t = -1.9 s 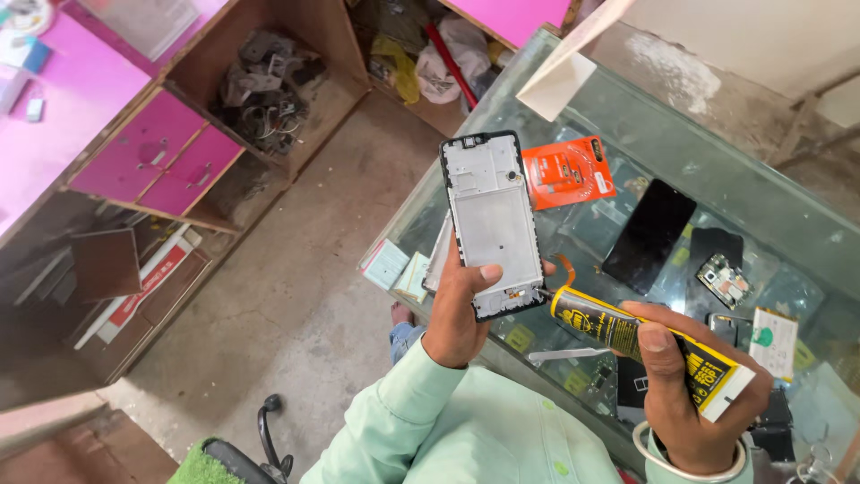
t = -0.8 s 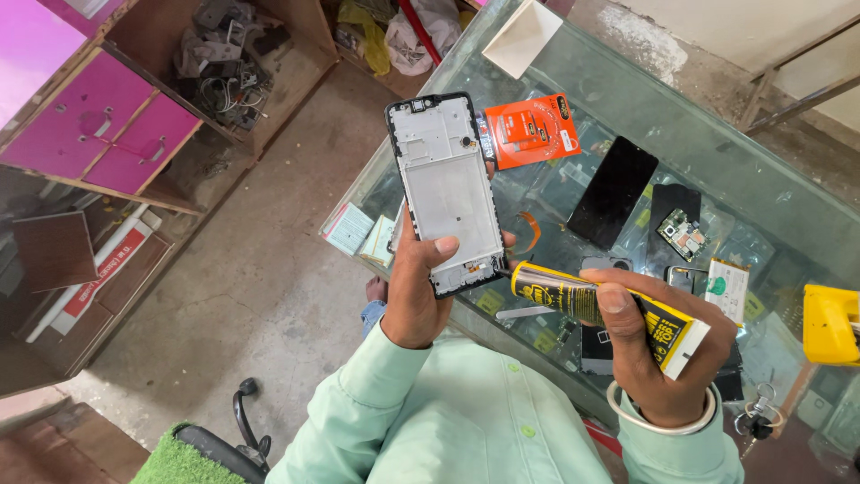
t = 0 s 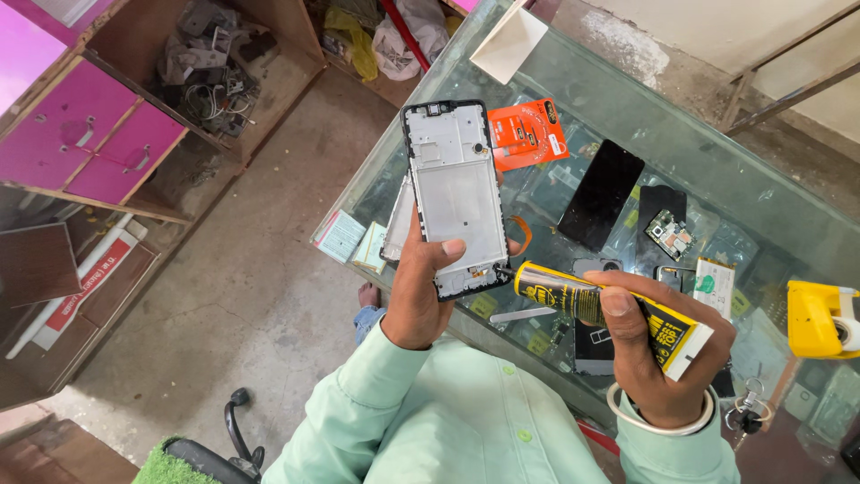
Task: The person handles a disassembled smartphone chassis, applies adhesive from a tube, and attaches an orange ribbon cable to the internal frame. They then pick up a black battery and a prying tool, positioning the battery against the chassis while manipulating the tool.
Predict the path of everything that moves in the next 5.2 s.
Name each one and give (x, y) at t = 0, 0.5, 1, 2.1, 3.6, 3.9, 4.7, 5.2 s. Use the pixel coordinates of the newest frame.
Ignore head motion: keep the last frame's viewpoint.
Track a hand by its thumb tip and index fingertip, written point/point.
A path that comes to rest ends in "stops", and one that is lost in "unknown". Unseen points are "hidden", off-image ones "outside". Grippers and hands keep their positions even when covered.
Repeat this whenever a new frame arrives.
smartphone chassis with black rim: (456, 199) (459, 203) (460, 207) (441, 171) (487, 123) (483, 103) (504, 112) (510, 117)
yellow and black adhesive tube: (611, 313) (614, 317) (612, 318) (732, 236) (721, 324) stops
orange ribbon cable: (525, 233) (525, 233) (525, 233) (525, 233) (525, 233) (525, 233) (533, 202) (520, 199)
left hand: (454, 247)/(467, 173) (457, 256)/(470, 181) (456, 261)/(467, 183) (440, 216)/(443, 142) (481, 145)/(492, 110) (475, 129)/(484, 101) (493, 129)/(504, 101) (496, 144)/(511, 108)
right hand: (613, 292)/(604, 278) (615, 297)/(607, 281) (615, 302)/(607, 287) (768, 284)/(733, 248) (654, 246)/(650, 246) (524, 189)/(540, 207) (548, 156)/(548, 138) (540, 153)/(539, 134)

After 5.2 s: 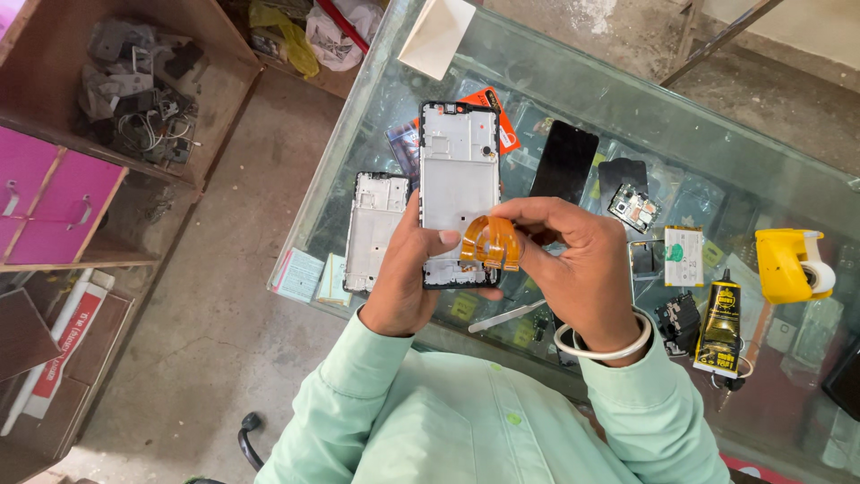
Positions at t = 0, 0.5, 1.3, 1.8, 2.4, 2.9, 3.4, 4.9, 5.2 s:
smartphone chassis with black rim: (460, 194) (461, 191) (466, 195) (467, 195) (464, 185) (468, 183) (470, 191) (485, 197) (482, 197)
orange ribbon cable: (490, 239) (484, 236) (511, 259) (508, 257) (495, 249) (509, 229) (514, 239) (520, 238) (525, 245)
left hand: (446, 240)/(459, 174) (458, 255)/(456, 174) (455, 250)/(464, 184) (466, 257)/(464, 187) (470, 251)/(460, 174) (477, 251)/(465, 181) (486, 261)/(469, 186) (470, 253)/(485, 200) (471, 254)/(485, 203)
right hand: (505, 232)/(499, 211) (498, 237)/(499, 198) (494, 257)/(507, 179) (491, 255)/(507, 180) (518, 266)/(508, 235) (514, 258)/(509, 229) (514, 262)/(515, 231) (537, 272)/(528, 257) (538, 271)/(525, 252)

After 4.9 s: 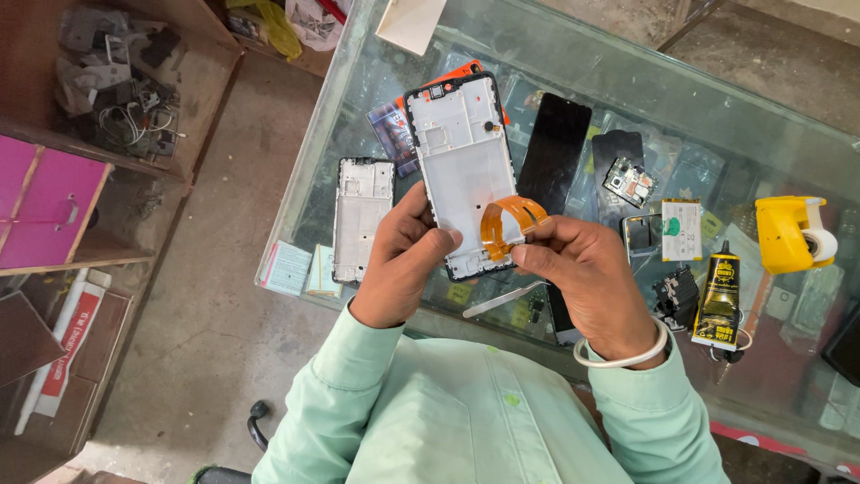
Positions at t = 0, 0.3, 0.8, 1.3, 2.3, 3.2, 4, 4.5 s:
smartphone chassis with black rim: (464, 176) (461, 176) (467, 175) (433, 181) (351, 271) (366, 254) (423, 238) (433, 202)
orange ribbon cable: (508, 218) (513, 224) (522, 235) (492, 227) (396, 320) (393, 299) (451, 296) (457, 248)
thin black antenna wire: hidden hidden hidden hidden (476, 281) (496, 269) (561, 263) (561, 226)
left hand: (450, 237)/(465, 179) (452, 237)/(465, 182) (455, 239)/(469, 187) (420, 240)/(432, 183) (351, 315)/(349, 260) (353, 292)/(356, 230) (409, 285)/(420, 224) (426, 261)/(433, 190)
right hand: (524, 254)/(514, 237) (524, 252)/(510, 233) (511, 250)/(501, 232) (549, 240)/(521, 219) (512, 307)/(520, 285) (503, 300)/(512, 296) (560, 300)/(568, 256) (560, 274)/(568, 224)

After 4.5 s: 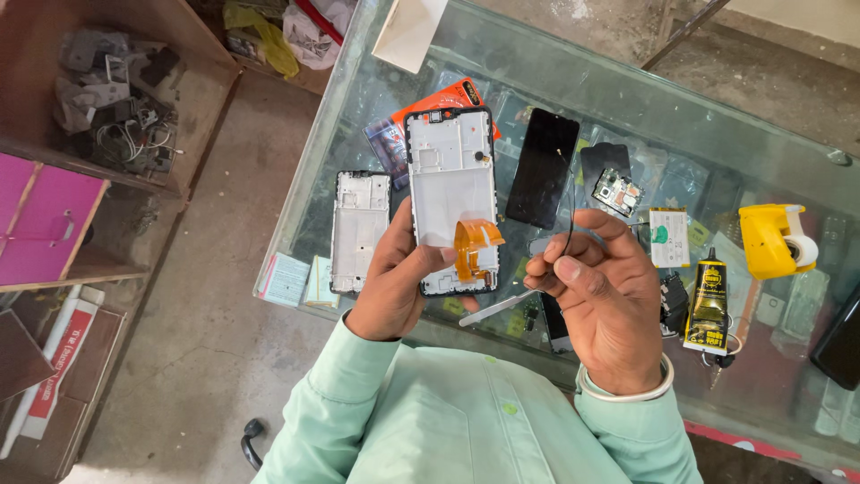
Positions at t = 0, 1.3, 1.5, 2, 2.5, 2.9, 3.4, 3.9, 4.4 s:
smartphone chassis with black rim: (451, 200) (386, 202) (377, 239) (349, 279) (358, 275) (346, 322) (358, 331) (362, 271) (388, 188)
orange ribbon cable: (474, 243) (419, 249) (409, 279) (377, 323) (381, 309) (371, 367) (387, 377) (391, 304) (406, 218)
thin black antenna wire: (571, 223) (505, 227) (486, 247) (528, 263) stops
small green circuit board: (531, 317) (531, 317) (531, 317) (531, 317) (531, 317) (526, 317) (529, 325) (527, 332) (525, 285)
left hand: (446, 255)/(451, 189) (383, 273)/(381, 187) (374, 309)/(374, 229) (344, 343)/(347, 258) (351, 322)/(365, 257) (328, 364)/(351, 291) (337, 377)/(359, 302) (350, 318)/(366, 246) (376, 224)/(386, 157)
right hand: (573, 265)/(579, 219) (500, 258)/(511, 229) (500, 274)/(510, 250) (553, 308)/(545, 268) (514, 362)/(538, 331) (504, 363)/(527, 329) (511, 366)/(534, 349) (516, 363)/(525, 336) (533, 295)/(532, 266)

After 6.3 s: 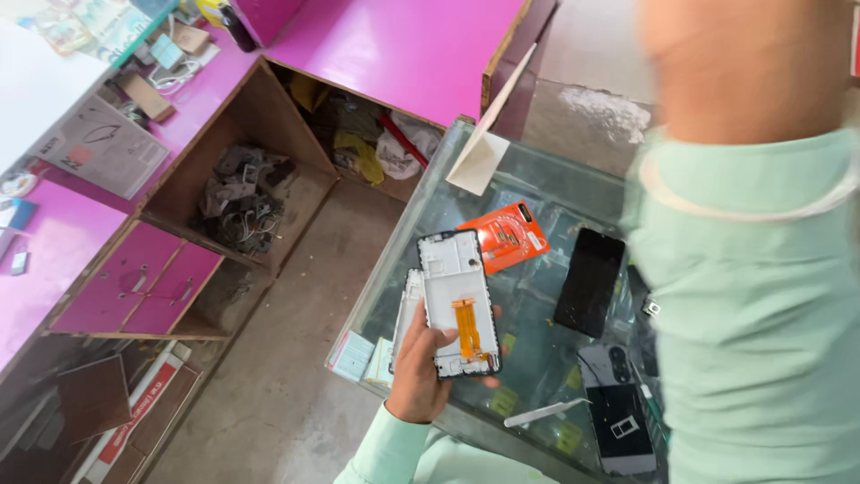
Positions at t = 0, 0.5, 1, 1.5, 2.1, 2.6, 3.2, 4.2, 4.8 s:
smartphone chassis with black rim: (458, 302) (449, 297) (511, 275) (520, 269) (521, 266) (525, 265) (523, 275) (520, 283) (474, 313)
orange ribbon cable: (466, 328) (461, 329) (536, 316) (542, 315) (537, 304) (543, 306) (548, 315) (546, 314) (498, 333)
small green circuit board: hidden hidden (601, 356) (562, 358) (542, 367) (557, 361) (548, 359) (539, 358) (501, 378)
left hand: (444, 335)/(457, 283) (432, 329)/(445, 270) (497, 315)/(520, 268) (505, 309)/(528, 263) (506, 308)/(532, 262) (507, 309)/(533, 263) (505, 322)/(527, 266) (507, 333)/(521, 277) (470, 366)/(476, 297)
right hand: outside (695, 104)/(713, 69) (627, 367)/(640, 335) (570, 378)/(585, 343) (552, 390)/(574, 353) (564, 383)/(580, 349) (552, 381)/(567, 343) (548, 383)/(554, 341) (522, 399)/(516, 357)

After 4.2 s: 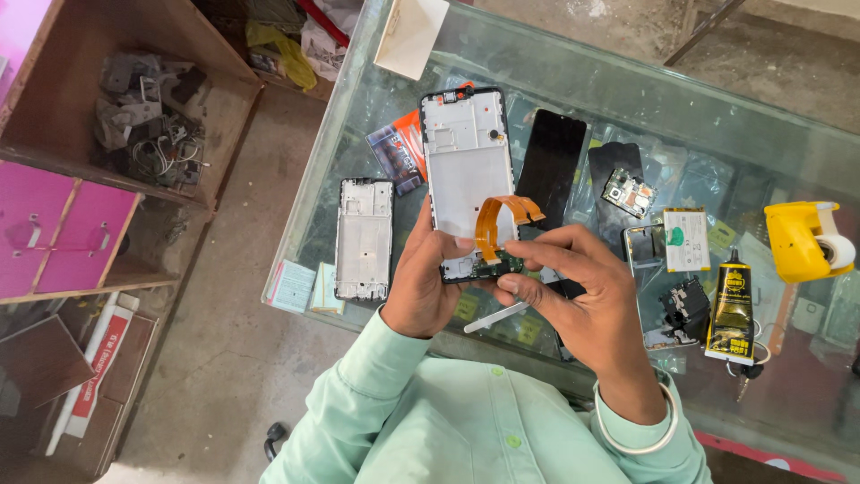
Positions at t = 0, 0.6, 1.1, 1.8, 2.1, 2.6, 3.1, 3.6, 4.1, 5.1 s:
smartphone chassis with black rim: (470, 184) (421, 225) (417, 242) (453, 184) (477, 160) (482, 155) (484, 158) (481, 159) (476, 156) (465, 152)
orange ribbon cable: (501, 216) (449, 244) (447, 263) (490, 220) (506, 203) (510, 207) (510, 205) (510, 211) (494, 198) (507, 254)
small green circuit board: (496, 265) (458, 290) (457, 307) (485, 263) (492, 244) (499, 239) (498, 240) (498, 248) (488, 250) hidden
left hand: (460, 243)/(472, 177) (421, 284)/(422, 206) (415, 304)/(416, 226) (446, 282)/(459, 180) (462, 256)/(481, 163) (462, 245)/(486, 155) (463, 248)/(486, 160) (468, 255)/(494, 171) (474, 236)/(492, 173) (464, 256)/(485, 180)
right hand: (507, 290)/(511, 245) (480, 309)/(472, 267) (477, 328)/(467, 284) (497, 287)/(505, 244) (501, 267)/(510, 227) (506, 257)/(514, 223) (509, 251)/(513, 223) (512, 266)/(518, 234) (511, 266)/(515, 232) (515, 273)/(527, 226)

